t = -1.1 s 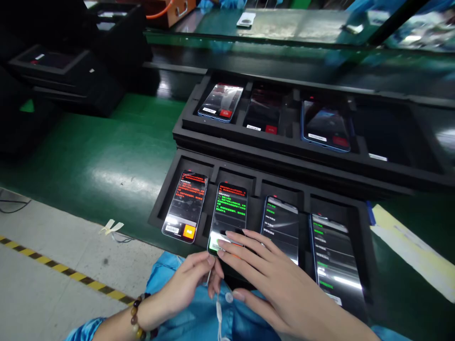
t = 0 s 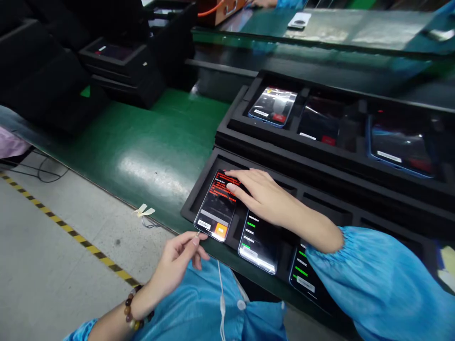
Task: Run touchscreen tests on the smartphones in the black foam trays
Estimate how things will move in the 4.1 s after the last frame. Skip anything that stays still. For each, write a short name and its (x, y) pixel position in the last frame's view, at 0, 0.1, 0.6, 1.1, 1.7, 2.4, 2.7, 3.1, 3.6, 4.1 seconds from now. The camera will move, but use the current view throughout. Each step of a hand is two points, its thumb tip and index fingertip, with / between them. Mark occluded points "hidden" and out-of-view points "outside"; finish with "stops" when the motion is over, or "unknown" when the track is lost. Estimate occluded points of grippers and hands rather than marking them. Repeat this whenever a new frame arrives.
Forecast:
white earphone cable: (222, 299) (218, 299) (218, 300) (231, 298) (231, 305) (218, 300) (216, 293) (216, 285) (211, 278) (210, 288)
left hand: (202, 236)/(208, 240) (201, 235)/(208, 237) (199, 235)/(206, 235) (206, 230)/(210, 240) (210, 230)/(211, 241) (209, 228)/(210, 242) stops
right hand: (228, 185)/(222, 178) (227, 184)/(221, 178) (229, 181)/(222, 177) (224, 181)/(219, 175) (213, 205)/(218, 170) (212, 210)/(217, 170) (216, 208)/(218, 173) (222, 202)/(219, 177) (218, 232)/(206, 223) (224, 235)/(208, 230)

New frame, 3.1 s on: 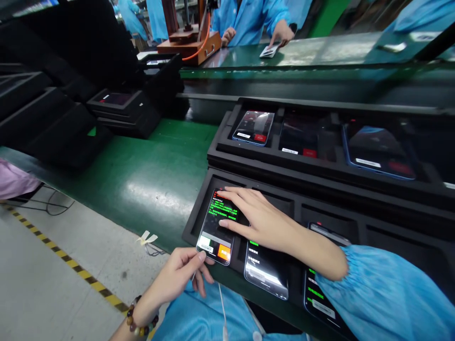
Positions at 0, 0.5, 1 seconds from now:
white earphone cable: (224, 317) (218, 309) (218, 322)
right hand: (221, 222)/(216, 196) (219, 255)/(207, 246) (225, 258)/(210, 254)

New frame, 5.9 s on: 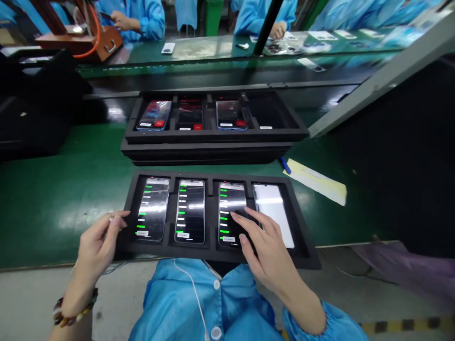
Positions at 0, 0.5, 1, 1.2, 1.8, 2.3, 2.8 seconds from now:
white earphone cable: (196, 294) (180, 291) (186, 289) (186, 288) (193, 284) (197, 291) (210, 290)
blue-edged smartphone: (153, 208) (153, 208) (153, 208) (153, 208) (150, 209) (148, 227) (148, 227)
blue-edged smartphone: (274, 213) (274, 213) (274, 213) (274, 213) (280, 218) stops
left hand: (120, 218)/(127, 220) (135, 217)/(145, 208) (139, 212)/(147, 205) (136, 208)/(145, 208) (145, 196)/(145, 204) (168, 218)/(172, 217) (194, 210)/(201, 211)
right hand: (239, 233)/(228, 214) (244, 222)/(236, 202) (280, 223)/(283, 212) (280, 221)/(278, 211) (280, 208)/(283, 192) (245, 224)/(244, 205) (236, 212)/(230, 201)

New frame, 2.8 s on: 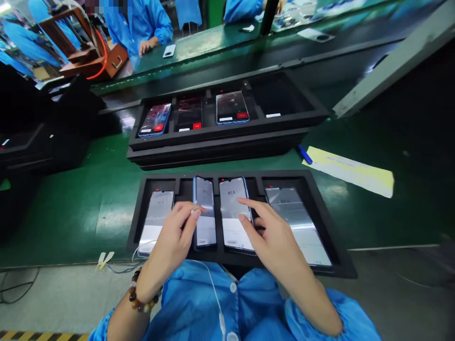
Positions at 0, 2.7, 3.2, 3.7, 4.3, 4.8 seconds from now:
blue-edged smartphone: (204, 211) (201, 196) hidden hidden hidden hidden
black foam tray of phones with lit test screens: hidden hidden outside (58, 242) (70, 247) (73, 228)

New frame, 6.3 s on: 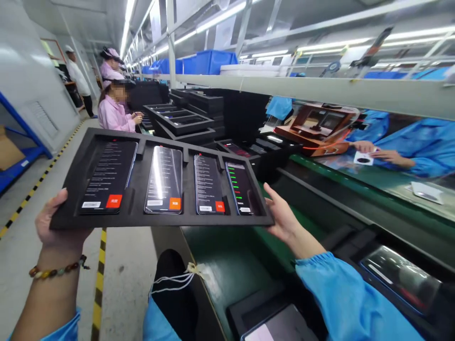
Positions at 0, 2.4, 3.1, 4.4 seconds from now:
black foam tray of phones with lit test screens: (174, 182) (187, 115) stops
black foam tray of mostly dark phones: (238, 151) (253, 263) (201, 225) (213, 224)
left hand: (67, 185)/(72, 168) (198, 239)/(202, 222) (202, 253)/(198, 253) (170, 212)/(162, 211)
right hand: (267, 183)/(251, 191) outside (244, 222)/(246, 219) (235, 217)/(237, 213)

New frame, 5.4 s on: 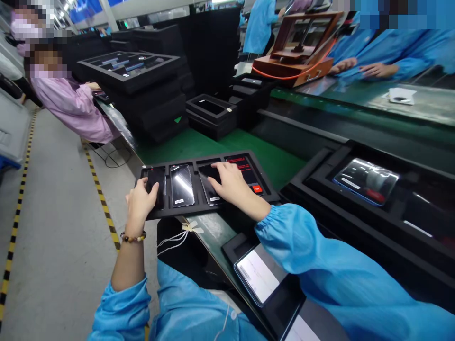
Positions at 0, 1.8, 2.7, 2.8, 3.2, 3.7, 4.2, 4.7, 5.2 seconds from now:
bunch of white charging cables: (173, 241) (151, 244) (215, 266) (217, 268) (225, 270) (225, 269) (203, 264) (189, 268) (188, 266)
left hand: (157, 183)/(150, 179) (110, 229)/(118, 227) (226, 217)/(224, 223) (228, 216)/(225, 222) (231, 212)/(228, 220) (229, 208)/(231, 217) (183, 216)/(189, 226) (189, 231)/(196, 227) (189, 218)/(196, 220)
right hand: (208, 179)/(208, 169) (201, 170)/(198, 168) (201, 170)/(205, 169) (202, 170)/(206, 169) (203, 170)/(206, 167) (204, 168)/(208, 167) (193, 169)/(196, 168) (174, 176)/(179, 175) (174, 177)/(178, 176)

